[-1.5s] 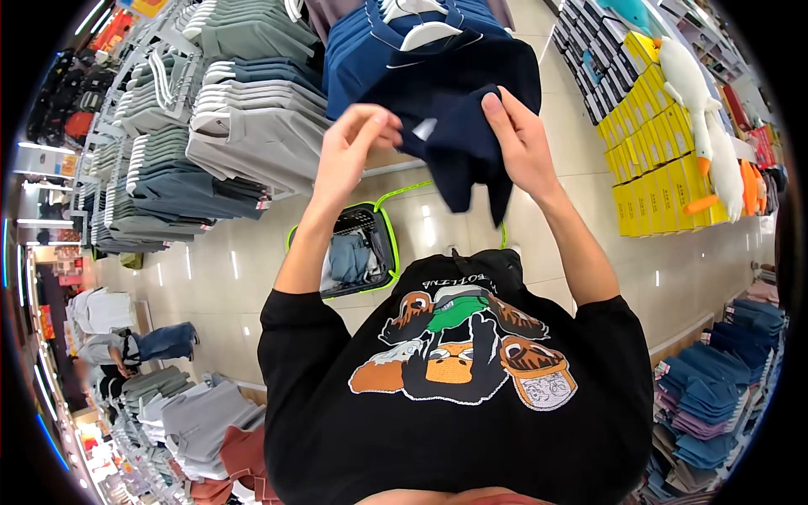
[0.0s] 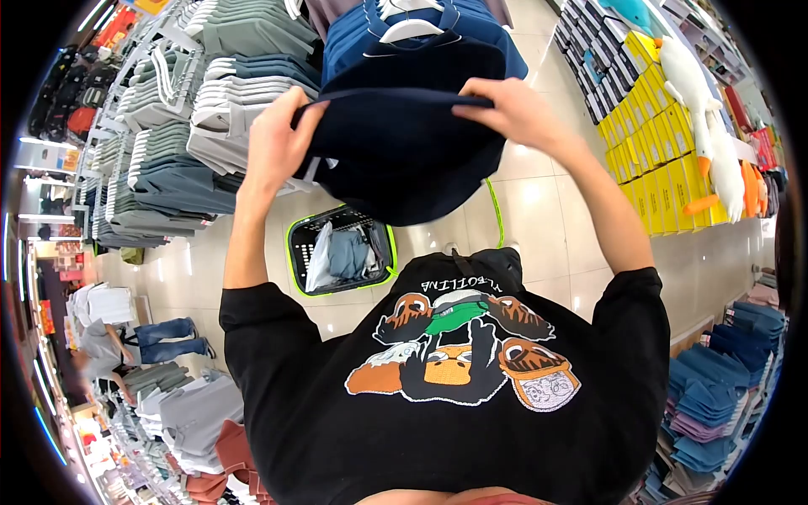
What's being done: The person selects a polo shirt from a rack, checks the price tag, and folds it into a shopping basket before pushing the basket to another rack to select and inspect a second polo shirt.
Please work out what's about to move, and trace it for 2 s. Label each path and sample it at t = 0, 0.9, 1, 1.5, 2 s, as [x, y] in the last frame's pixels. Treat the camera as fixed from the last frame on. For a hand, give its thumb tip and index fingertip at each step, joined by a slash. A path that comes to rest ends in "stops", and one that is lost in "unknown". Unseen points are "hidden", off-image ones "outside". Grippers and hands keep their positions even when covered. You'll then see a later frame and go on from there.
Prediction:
dark navy polo shirt: [409, 129] [408, 114] [413, 113] [429, 110] [406, 108]
left hand: [323, 104]/[303, 111] [270, 101]/[254, 127] [292, 118]/[273, 140] [363, 182]/[345, 180] [375, 194]/[372, 189]
right hand: [460, 111]/[470, 102] [557, 80]/[540, 78] [555, 101]/[534, 92] [518, 124]/[508, 114] [433, 58]/[447, 54]

